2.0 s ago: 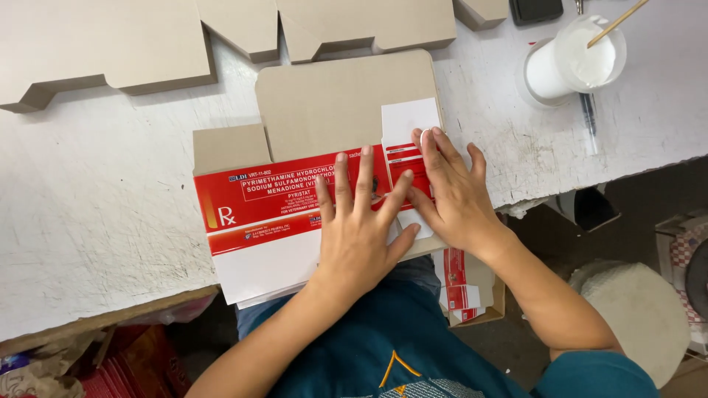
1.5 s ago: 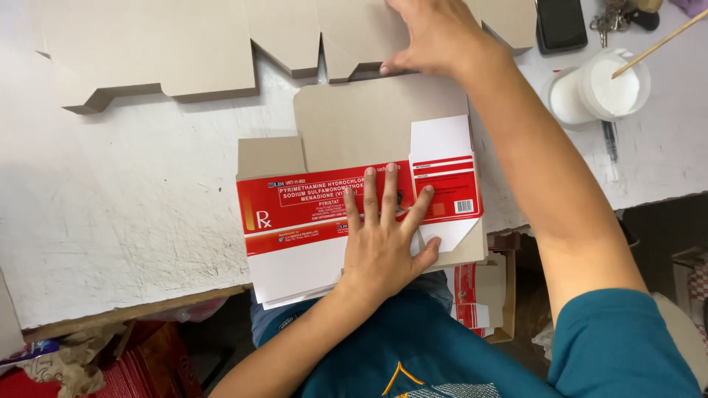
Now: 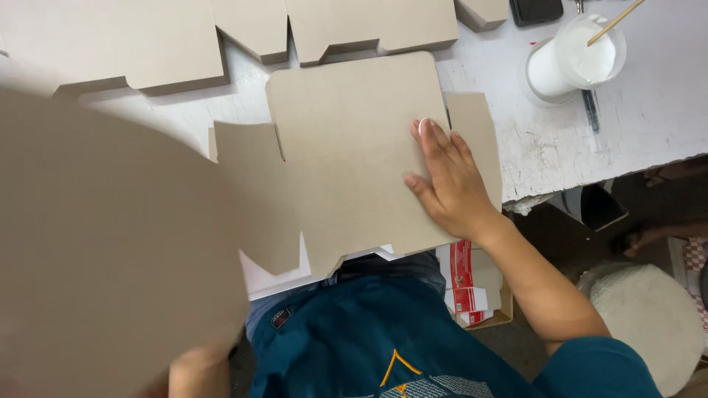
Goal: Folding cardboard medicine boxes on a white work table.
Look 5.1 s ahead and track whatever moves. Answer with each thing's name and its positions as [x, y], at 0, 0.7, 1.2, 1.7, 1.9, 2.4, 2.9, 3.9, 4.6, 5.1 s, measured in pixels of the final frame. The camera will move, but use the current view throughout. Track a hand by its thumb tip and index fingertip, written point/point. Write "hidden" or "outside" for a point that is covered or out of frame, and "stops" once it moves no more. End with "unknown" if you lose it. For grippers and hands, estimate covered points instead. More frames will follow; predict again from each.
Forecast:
red and white cardboard medicine box: [304, 188] [350, 175] [350, 171] [359, 170] [354, 168] [349, 166] [353, 166] [340, 168] [333, 174] [336, 178]
red and white cardboard medicine box: [243, 22] [243, 22] [243, 22] [243, 22] [243, 22] [243, 22] [243, 22] [243, 22] [243, 22] [247, 3]
left hand: [283, 254]/[263, 200] [299, 251]/[270, 203] [302, 250]/[268, 197] [366, 262]/[342, 173] [366, 260]/[341, 176] [370, 265]/[345, 179] [373, 265]/[346, 181] [366, 264]/[344, 178] [415, 225]/[402, 169] [414, 229]/[401, 174]
right hand: [407, 178]/[426, 120] [398, 200]/[436, 117] [397, 201]/[435, 119] [411, 189]/[450, 111] [459, 148]/[468, 90] [423, 171]/[403, 163] [437, 207]/[408, 199] [417, 187]/[429, 135] [416, 160]/[417, 93] [356, 10]/outside

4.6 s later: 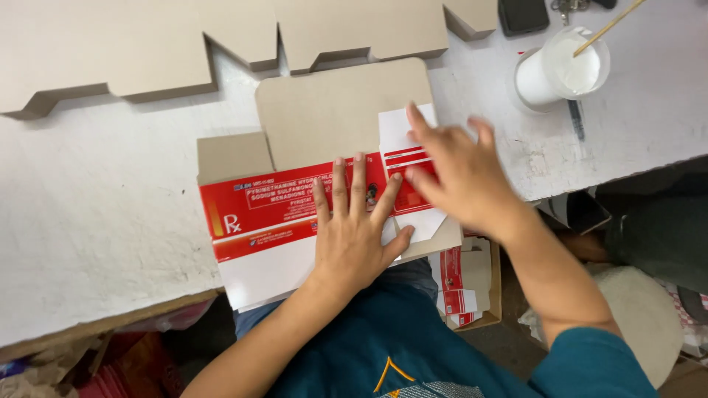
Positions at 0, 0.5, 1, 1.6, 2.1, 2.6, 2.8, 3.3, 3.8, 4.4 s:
red and white cardboard medicine box: [330, 179] [334, 183] [254, 285] hidden hidden hidden hidden hidden hidden hidden
red and white cardboard medicine box: [238, 24] [246, 12] [296, 192] [305, 191] [344, 175] [348, 174] [345, 176] [342, 176] stops
left hand: [409, 229]/[397, 174] [409, 233]/[396, 179] [403, 228]/[399, 195] [335, 258]/[331, 234] [294, 254]/[275, 208] [301, 244]/[262, 191] [352, 256]/[323, 171] [362, 260]/[342, 179] [365, 260]/[342, 181] [358, 259]/[341, 178]
right hand: [410, 166]/[411, 101] [352, 22]/outside [414, 188]/[412, 143] [405, 177]/[406, 129] [398, 182]/[422, 115] [388, 195]/[411, 124] [387, 193]/[417, 118] [415, 169]/[393, 153] [424, 183]/[396, 173] [490, 179]/[490, 131]

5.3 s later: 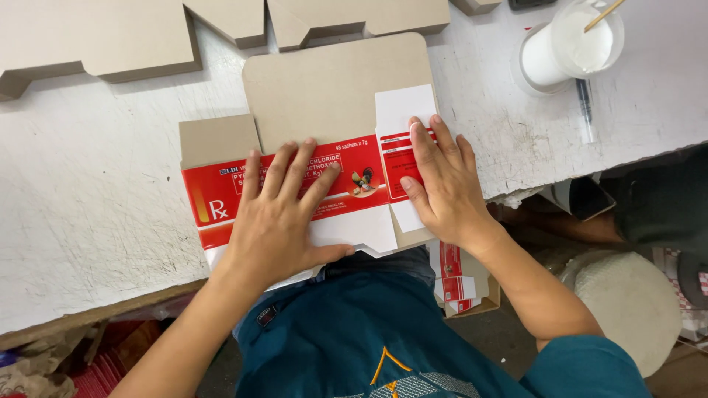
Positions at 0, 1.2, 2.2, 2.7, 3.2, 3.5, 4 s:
red and white cardboard medicine box: [321, 160] [317, 176] [235, 285] hidden hidden hidden hidden
red and white cardboard medicine box: [223, 15] hidden [292, 182] [333, 163] [342, 164] [346, 165] [347, 156]
left hand: [356, 260]/[335, 171] [398, 215]/[384, 158] [312, 235]/[308, 210] [270, 244]/[241, 195] [271, 248]/[243, 199] [271, 248]/[241, 195] [356, 252]/[337, 157]

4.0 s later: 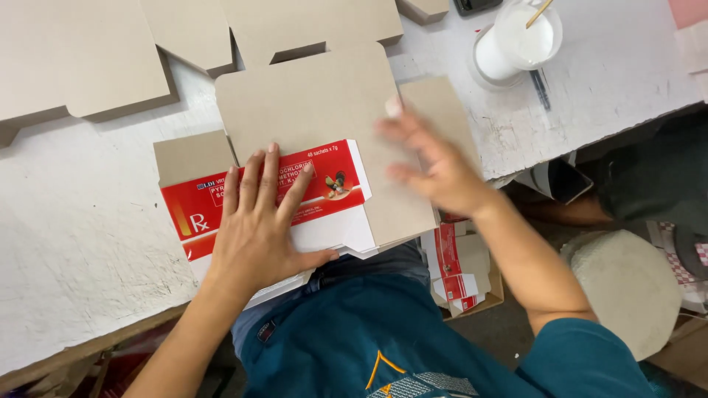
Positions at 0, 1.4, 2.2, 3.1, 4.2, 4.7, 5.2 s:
red and white cardboard medicine box: [312, 168] [302, 172] [300, 170] [293, 175] [290, 176] [294, 181] [226, 286]
red and white cardboard medicine box: [194, 31] [194, 31] [194, 31] [194, 31] [194, 31] [188, 33] [256, 184]
left hand: [336, 260]/[307, 170] [330, 260]/[311, 179] [336, 264]/[311, 183] [259, 248]/[217, 204] [380, 215]/[363, 165] [378, 220]/[360, 169] [370, 217]/[372, 190]
right hand: [391, 168]/[403, 101] [399, 162]/[380, 146] [400, 207]/[374, 198] [382, 186]/[384, 133] [378, 161]/[374, 99] [307, 22]/outside [388, 182]/[383, 131]

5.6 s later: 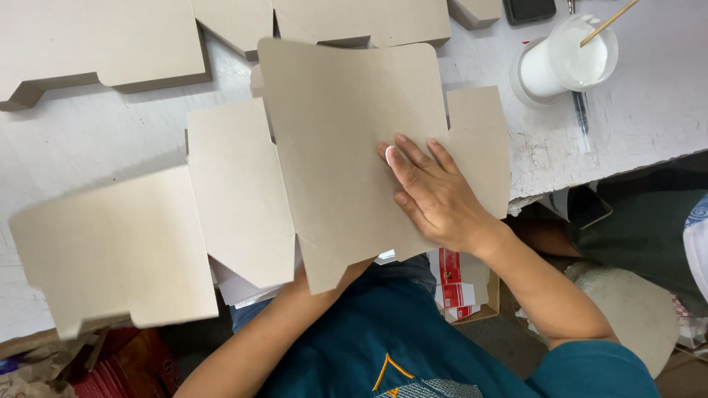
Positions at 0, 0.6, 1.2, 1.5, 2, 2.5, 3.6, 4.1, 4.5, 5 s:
red and white cardboard medicine box: [293, 182] [290, 192] [339, 172] [340, 170] [336, 171] [334, 171] [326, 171] [324, 174] [325, 171] [318, 177]
left hand: [383, 228]/[380, 199] [274, 279]/[270, 255] [268, 257]/[243, 216] [269, 258]/[238, 214] [346, 268]/[332, 166] [355, 269]/[331, 176] [350, 278]/[330, 180] [286, 253]/[236, 197] [287, 250]/[236, 196] [407, 226]/[398, 168]
right hand: [395, 195]/[388, 146] [391, 200]/[384, 151] [377, 217]/[403, 125] [377, 223]/[400, 131] [404, 190]/[420, 110] [416, 170]/[391, 157] [455, 188]/[457, 140] [411, 197]/[422, 144] [409, 198]/[422, 144] [408, 186]/[430, 120]

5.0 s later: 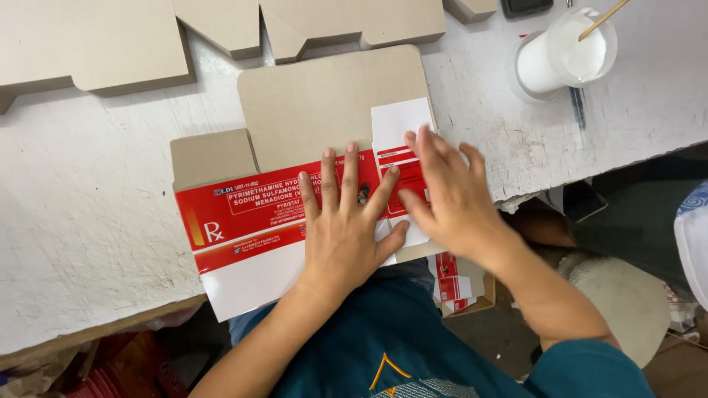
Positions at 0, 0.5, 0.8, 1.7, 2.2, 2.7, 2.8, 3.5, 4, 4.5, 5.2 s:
red and white cardboard medicine box: [315, 177] [325, 182] [323, 182] [232, 298] [253, 291] hidden hidden hidden hidden hidden hidden
red and white cardboard medicine box: [219, 20] [229, 15] [239, 34] [278, 196] [281, 195] [335, 171] [335, 170] [335, 172] [329, 172] [335, 173] [336, 174]
left hand: [405, 226]/[396, 168] [406, 227]/[395, 172] [405, 227]/[392, 175] [383, 230]/[381, 199] [277, 283]/[252, 221] [264, 255]/[238, 207] [263, 253]/[238, 205] [345, 278]/[323, 167] [350, 273]/[326, 182] stops
right hand: [406, 187]/[429, 119] [357, 24]/outside [406, 77]/[369, 39] [402, 199]/[403, 148] [397, 197]/[410, 136] [386, 211]/[415, 137] [386, 211]/[414, 139] [433, 183]/[455, 110] [414, 177]/[389, 160] [422, 187]/[394, 177] [422, 177]/[395, 161]

